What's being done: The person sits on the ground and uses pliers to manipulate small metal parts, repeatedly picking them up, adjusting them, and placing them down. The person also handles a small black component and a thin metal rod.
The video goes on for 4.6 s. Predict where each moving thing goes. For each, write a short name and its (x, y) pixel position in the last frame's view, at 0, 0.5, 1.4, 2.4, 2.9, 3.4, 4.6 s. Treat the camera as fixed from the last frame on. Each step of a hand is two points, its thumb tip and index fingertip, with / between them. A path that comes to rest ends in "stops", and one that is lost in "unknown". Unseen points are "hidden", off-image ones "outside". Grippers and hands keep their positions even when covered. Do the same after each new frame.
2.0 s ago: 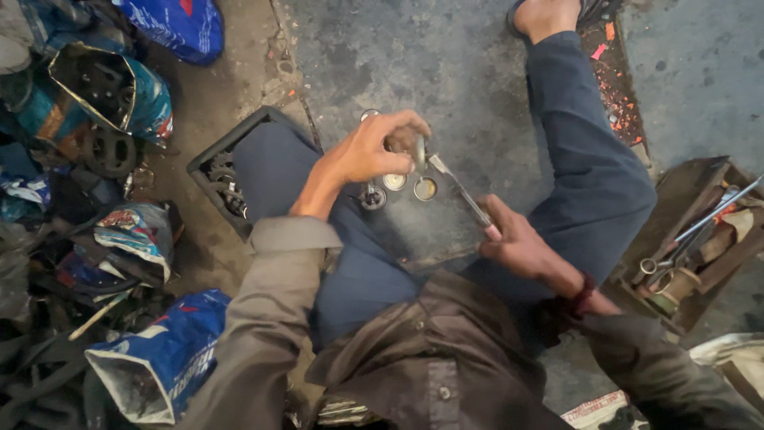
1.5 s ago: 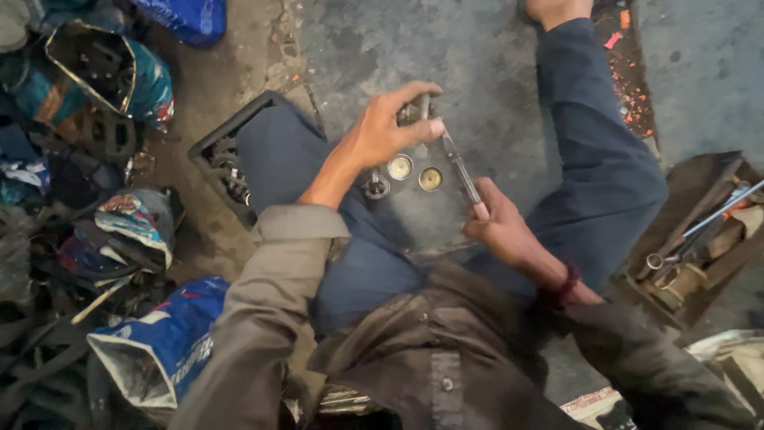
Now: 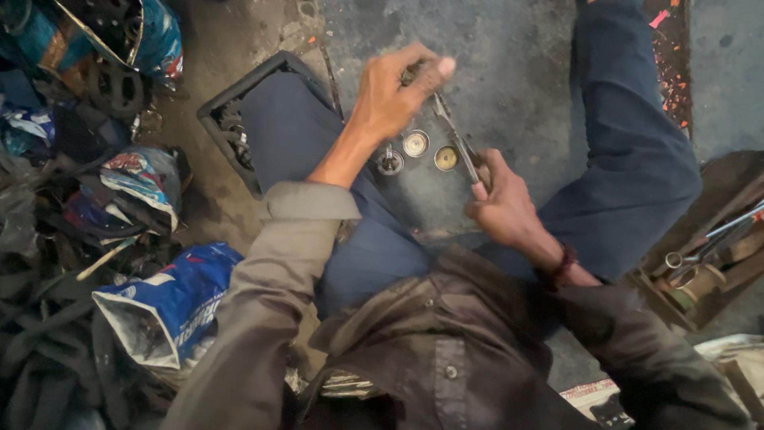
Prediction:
red-handled pliers: (457, 139) (451, 139) (451, 130) (505, 109) (519, 117) stops
dark round metal housing: (418, 74) (418, 83) (418, 72) (405, 75) (421, 75) (432, 84) (439, 94)
left hand: (448, 63)/(436, 71) (428, 43)/(409, 83) (411, 31)/(424, 62) (393, 26)/(411, 63) (415, 30)/(423, 61) (436, 40)/(428, 68) (450, 56)/(434, 84)
right hand: (471, 201)/(478, 160) (467, 204)/(476, 156) (464, 190)/(477, 141) (509, 126)/(523, 116) (463, 80)/(452, 101) (445, 77)/(448, 99) (442, 105)/(438, 130)

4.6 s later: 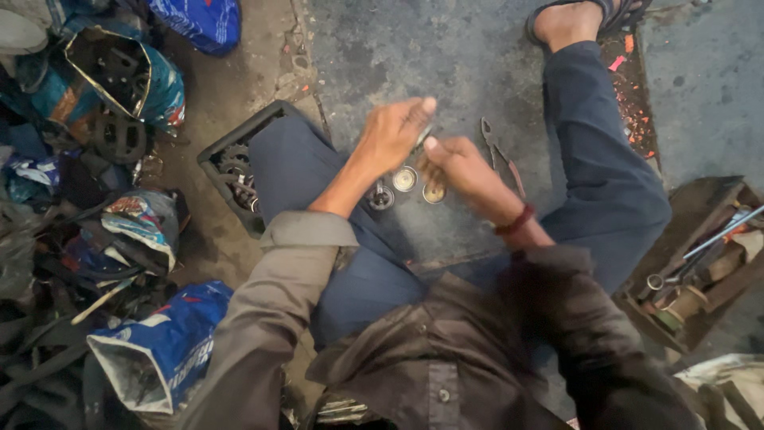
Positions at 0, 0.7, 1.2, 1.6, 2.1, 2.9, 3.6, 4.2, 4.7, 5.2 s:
red-handled pliers: (497, 152) (497, 152) (493, 152) (492, 152) (474, 155) (425, 190) (415, 184) (443, 162) (413, 191) (409, 182)
dark round metal housing: (423, 135) (429, 144) (409, 115) (380, 87) (379, 86) (402, 106) (406, 114) (398, 100) stops
left hand: (430, 103)/(419, 125) (438, 111)/(422, 133) (405, 74)/(412, 105) (348, 44)/(393, 80) (359, 41)/(383, 69) (390, 63)/(419, 90) (397, 89)/(424, 95) (420, 79)/(416, 99) (385, 62)/(407, 85) (384, 65)/(412, 86)
right hand: (426, 144)/(423, 166) (427, 159)/(428, 159) (453, 156)/(469, 133) (488, 180)/(508, 159) (464, 178)/(464, 163) (447, 282)/(414, 208) (449, 276)/(392, 211) (460, 217)/(473, 159) (446, 258)/(412, 201) (442, 255)/(402, 188)

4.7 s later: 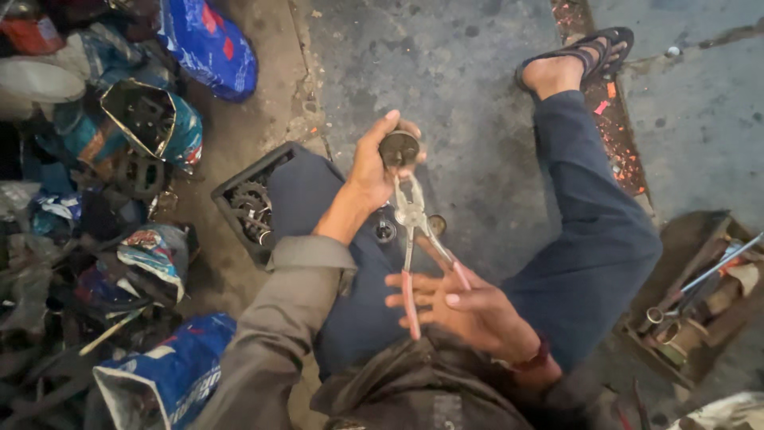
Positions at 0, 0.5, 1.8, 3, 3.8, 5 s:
red-handled pliers: (417, 232) (413, 223) (418, 234) (450, 211) (434, 212) (493, 185)
dark round metal housing: (399, 149) (400, 151) (401, 149) (411, 150) (411, 151) (346, 135)
left hand: (391, 114)/(411, 134) (390, 118)/(415, 135) (394, 117)/(413, 137) (406, 117)/(418, 141) (405, 119)/(422, 139) (318, 107)/(345, 118)
right hand: (449, 295)/(417, 240) (445, 292)/(407, 228) (451, 295)/(416, 240) (457, 267)/(457, 208) (443, 284)/(433, 217) (379, 206)/(382, 221)

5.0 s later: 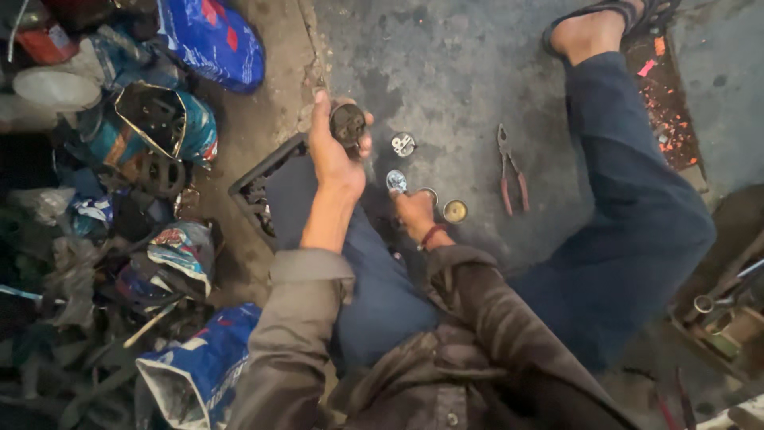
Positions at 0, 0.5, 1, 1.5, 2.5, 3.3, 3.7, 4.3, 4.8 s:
dark round metal housing: (349, 124) (345, 115) (351, 101) (325, 87) (321, 85) (329, 95) (381, 123) (450, 169) (456, 182)
shiny silver round cap: (396, 182) (393, 176) (412, 161) (422, 149) (428, 145) (429, 157) (429, 157) hidden hidden
left hand: (317, 96)/(347, 105) (316, 87)/(343, 97) (323, 72)/(349, 82) (294, 63)/(324, 70) (288, 61)/(320, 68) (296, 73)/(330, 79) (355, 93)/(383, 105) (441, 147)/(461, 145) (463, 168)/(474, 159)
right hand: (393, 191)/(397, 206) (392, 186)/(400, 165) (413, 172)/(418, 147) (441, 146)/(438, 128) (445, 139)/(445, 127) (463, 125)/(459, 119) (498, 115)/(479, 109) (472, 172)/(473, 189) (475, 184)/(463, 196)

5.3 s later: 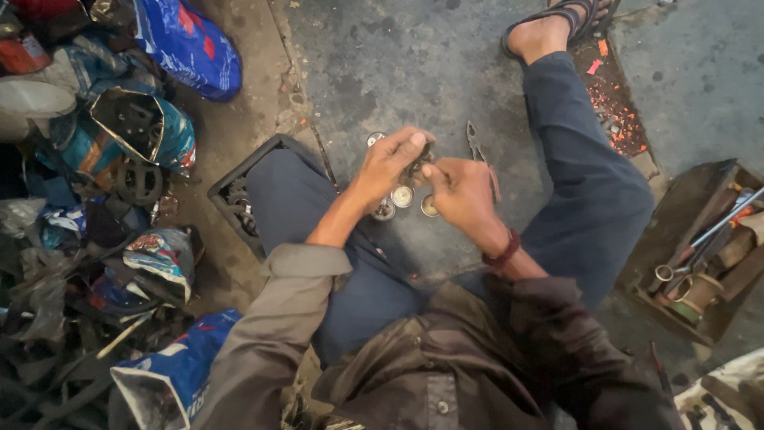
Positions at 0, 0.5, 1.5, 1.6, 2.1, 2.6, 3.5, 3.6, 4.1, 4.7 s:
left hand: (418, 138)/(433, 145) (423, 145)/(428, 153) (432, 146)/(437, 149) (432, 149)/(435, 152) (441, 172)/(441, 158) (434, 148)/(436, 148) (440, 168)/(443, 155) (443, 170)/(443, 157) (436, 161)/(439, 154) (441, 159)/(441, 160)
right hand: (426, 168)/(433, 179) (435, 172)/(430, 189) (434, 171)/(439, 173) (433, 173)/(438, 173) (442, 182)/(434, 196) (431, 175)/(435, 181) (445, 179)/(437, 197) (441, 180)/(435, 191) (435, 180)/(427, 195) (433, 189)/(438, 191)

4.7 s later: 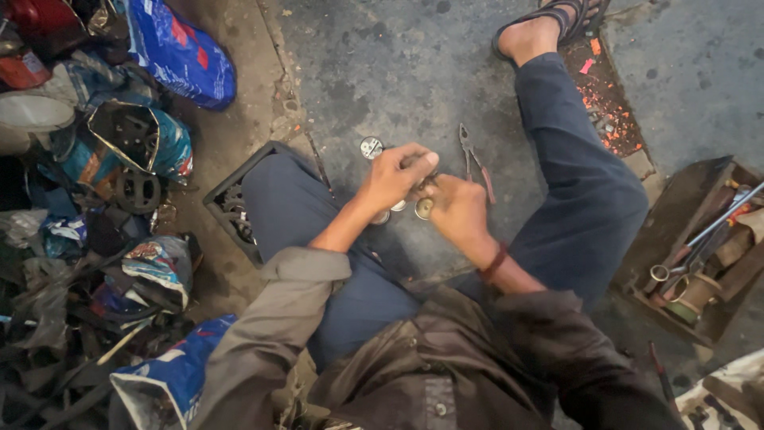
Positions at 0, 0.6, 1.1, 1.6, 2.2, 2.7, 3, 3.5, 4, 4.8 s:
dark round metal housing: (419, 172) (423, 169) (431, 158) (441, 155) (441, 147) (444, 143) (445, 155) (457, 162) stops
left hand: (434, 159)/(435, 160) (440, 167)/(440, 157) (444, 142)/(441, 138) (446, 144)/(443, 139) (451, 132)/(450, 125) (452, 127)/(454, 125) (452, 134)/(455, 129) (456, 142)/(458, 136) (457, 143)/(462, 138) (448, 135)/(462, 142)
right hand: (428, 189)/(433, 191) (442, 183)/(429, 193) (435, 173)/(439, 179) (441, 167)/(444, 165) (458, 134)/(442, 152) (472, 136)/(460, 148) (467, 146)/(456, 157) (483, 155)/(474, 157) (469, 171)/(472, 161) (471, 159)/(475, 152)

